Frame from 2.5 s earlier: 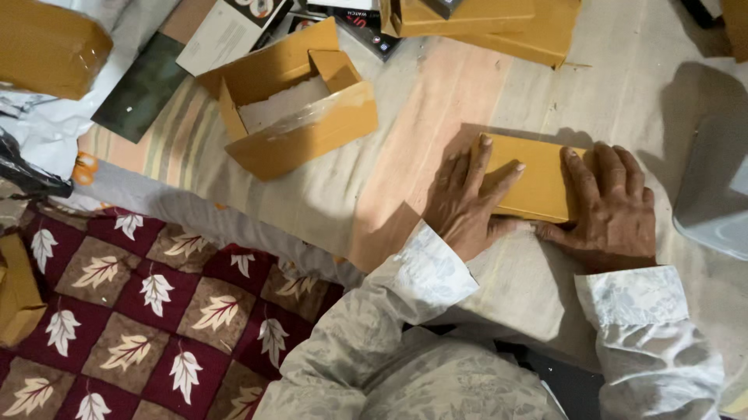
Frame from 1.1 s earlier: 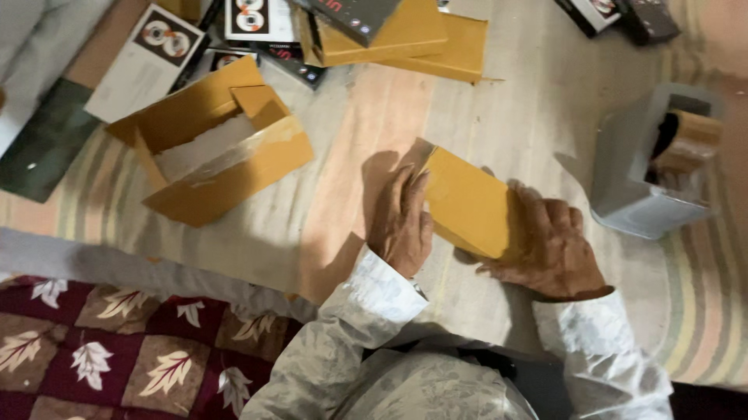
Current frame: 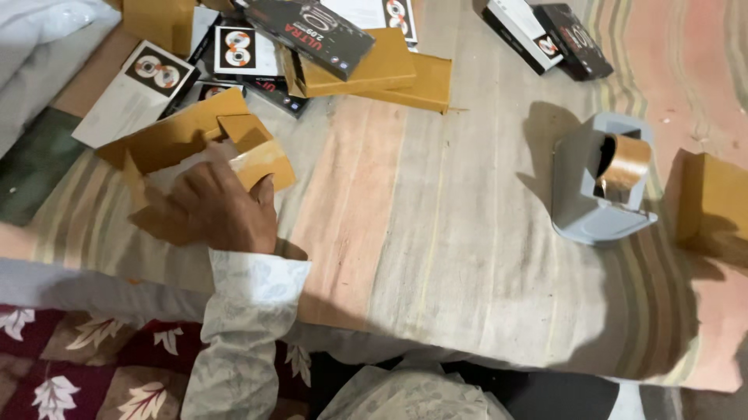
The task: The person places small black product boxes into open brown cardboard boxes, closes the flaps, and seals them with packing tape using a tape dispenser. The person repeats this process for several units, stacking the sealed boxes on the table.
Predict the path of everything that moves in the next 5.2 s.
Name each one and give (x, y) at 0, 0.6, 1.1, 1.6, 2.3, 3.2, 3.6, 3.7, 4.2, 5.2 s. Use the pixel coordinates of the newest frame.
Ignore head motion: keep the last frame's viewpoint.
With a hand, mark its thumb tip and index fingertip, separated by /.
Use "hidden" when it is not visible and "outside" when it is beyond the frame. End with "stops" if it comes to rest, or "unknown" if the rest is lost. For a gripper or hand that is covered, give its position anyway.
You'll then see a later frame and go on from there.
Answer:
brown cardboard box with top flaps: (199, 163) (460, 190) (449, 190) (451, 187) (467, 218) (463, 201) (460, 200) (463, 198) (504, 201) (505, 198)
black ULTRA smartwatch box: (310, 29) (310, 29) (312, 14) (458, 23) (504, 166) (462, 206) (456, 191) (456, 191) (456, 191) hidden
left hand: (271, 184)/(224, 156) (475, 187)/(465, 172) (332, 60)/(365, 11) (432, 97)/outside (464, 223)/(505, 131) (445, 262)/(442, 222) (426, 230)/(406, 184) (434, 217)/(409, 187) (464, 225)/(450, 126) (480, 192)/(497, 165)

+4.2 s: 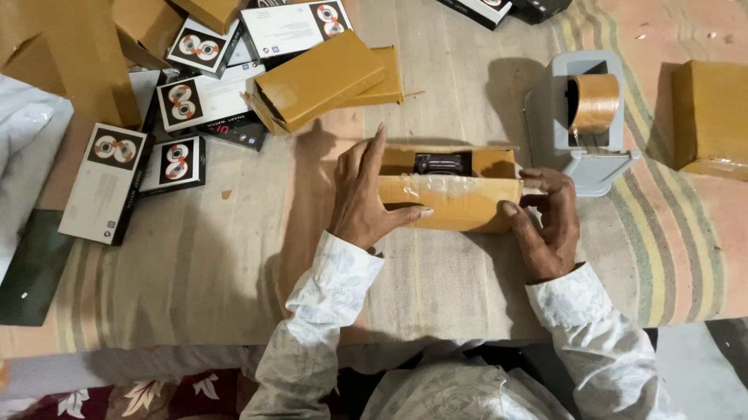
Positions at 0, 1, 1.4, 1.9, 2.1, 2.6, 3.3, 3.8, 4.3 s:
brown cardboard box with top flaps: (449, 189) (455, 181) (440, 173) (431, 181) (431, 180) (431, 179) (429, 175) (426, 170) (451, 186)
left hand: (429, 219)/(382, 128) (441, 179)/(452, 147) (518, 205)/(464, 150) (552, 186)/(472, 130) (557, 189)/(472, 131) (544, 187)/(481, 135) (548, 182)/(483, 135) (515, 183)/(467, 130) (465, 171)/(455, 127)
right hand: (508, 207)/(523, 187) (471, 233)/(494, 209) (540, 217)/(548, 201) (563, 138)/(596, 118) (587, 136)/(626, 109) (582, 179)/(593, 183) (584, 177)/(582, 192) (570, 211)/(566, 221) (511, 240)/(530, 176)

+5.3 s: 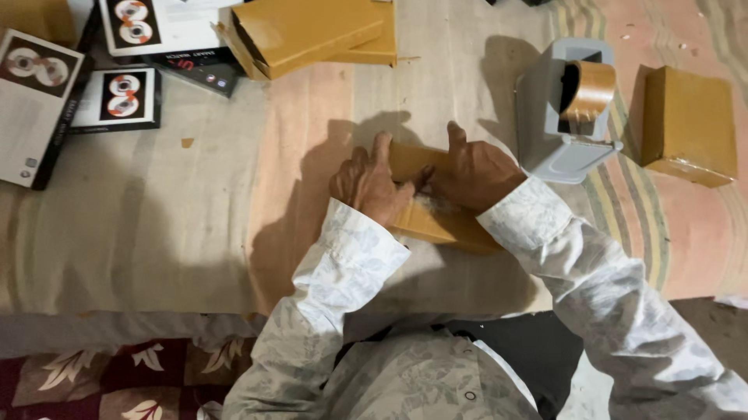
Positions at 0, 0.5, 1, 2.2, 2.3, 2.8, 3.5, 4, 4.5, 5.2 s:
brown cardboard box with top flaps: (435, 196) (441, 194) (448, 189) (458, 197) (451, 196) (439, 174) (433, 133) (428, 165) (425, 164) (429, 169)
left hand: (415, 182)/(386, 137) (426, 170)/(387, 140) (388, 147)/(377, 148) (463, 169)/(438, 135) (452, 168)/(423, 133) (412, 131)/(379, 121) (399, 133)/(383, 115) (409, 127)/(399, 109) (411, 128)/(403, 131) (414, 124)/(392, 120)
right hand: (434, 178)/(465, 131) (445, 224)/(479, 155) (366, 252)/(389, 155) (455, 233)/(505, 180) (459, 212)/(499, 168) (484, 137)/(507, 127) (483, 151)/(492, 140) (418, 131)/(437, 132) (420, 128)/(433, 131) (439, 143)/(476, 118)

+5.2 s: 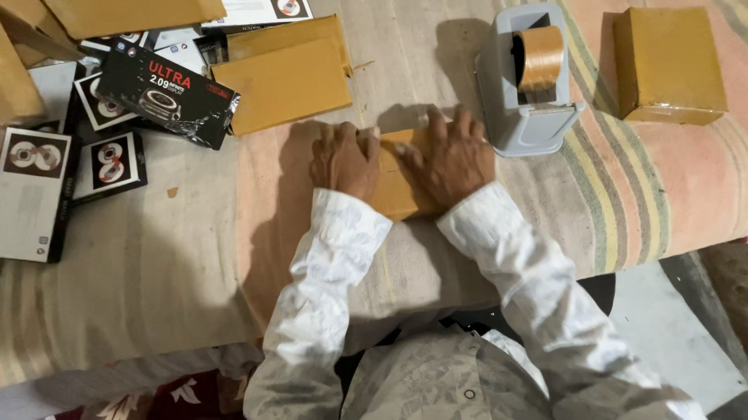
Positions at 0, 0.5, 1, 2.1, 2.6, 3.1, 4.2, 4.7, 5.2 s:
brown cardboard box with top flaps: (400, 175) (394, 174) (397, 170) (396, 181) (395, 180) (394, 181) (667, 21) (711, 77) (711, 77)
left hand: (374, 136)/(354, 134) (399, 224)/(367, 168) (391, 183)/(367, 157) (390, 151)/(368, 140) (394, 152)/(365, 147) (387, 152)/(364, 144) (313, 185)/(310, 179) (337, 198)/(329, 191) (313, 120)/(301, 41)
right hand: (401, 149)/(436, 115) (419, 228)/(429, 145) (417, 178)/(447, 128) (408, 152)/(435, 135) (418, 145)/(433, 134) (419, 145)/(434, 135) (548, 143)/(586, 12) (541, 73)/outside (421, 215)/(422, 195)

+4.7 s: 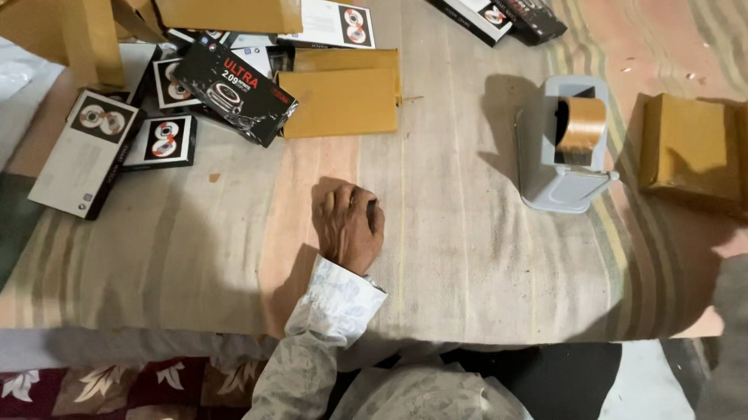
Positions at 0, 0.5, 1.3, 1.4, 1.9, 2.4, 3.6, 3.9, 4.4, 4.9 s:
slim brown end-opening cardboard box: (338, 103) (352, 103) (406, 201) (409, 208) (397, 171) (398, 172) (380, 169) (411, 177) (461, 207) (495, 224)
black ULTRA smartwatch box: (233, 89) (233, 89) (233, 89) (233, 89) (233, 89) (285, 107) (575, 181) (598, 220) (634, 228) (613, 256)
left hand: (377, 212)/(371, 205) (364, 139)/(370, 68) (387, 219)/(392, 203) (394, 227)/(398, 217) (265, 183)/(268, 173) (281, 115)/(277, 123) (446, 151)/(447, 142) (478, 111)/(460, 124) (490, 149)/(470, 173) (435, 156)/(429, 167)
right hand: (594, 128)/(608, 63) (455, 242)/(458, 223) (467, 232)/(490, 184) (470, 233)/(494, 184) (453, 228)/(449, 211) (463, 218)/(466, 205) (576, 222)/(572, 200) (599, 249)/(609, 228) (625, 225)/(676, 173) (495, 231)/(543, 184)

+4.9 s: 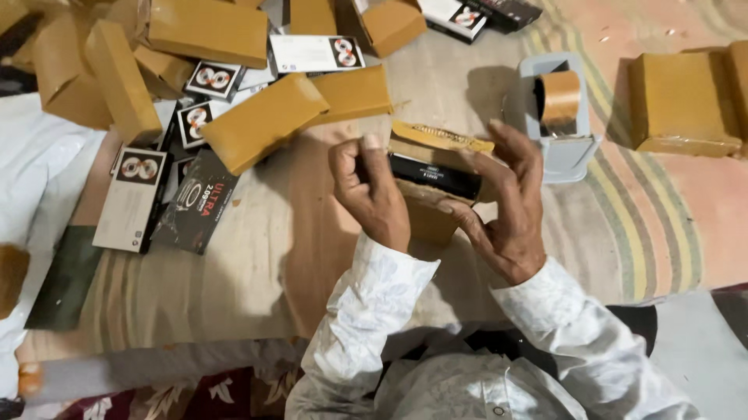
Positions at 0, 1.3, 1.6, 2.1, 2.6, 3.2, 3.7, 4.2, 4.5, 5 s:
left hand: (380, 145)/(380, 156) (402, 164)/(394, 124) (391, 172)/(409, 143) (389, 157)/(411, 154) (381, 161)/(398, 159) (382, 176)/(396, 173) (406, 181)/(379, 154) (396, 172)/(395, 175) (397, 175)/(390, 169) (399, 173)/(413, 165)
right hand: (441, 201)/(467, 150) (467, 162)/(468, 126) (474, 166)/(460, 157) (484, 176)/(488, 172) (462, 181)/(469, 176) (453, 188)/(451, 183) (459, 179)/(455, 170) (477, 167)/(467, 172) (476, 175)/(465, 175) (483, 165)/(472, 174)

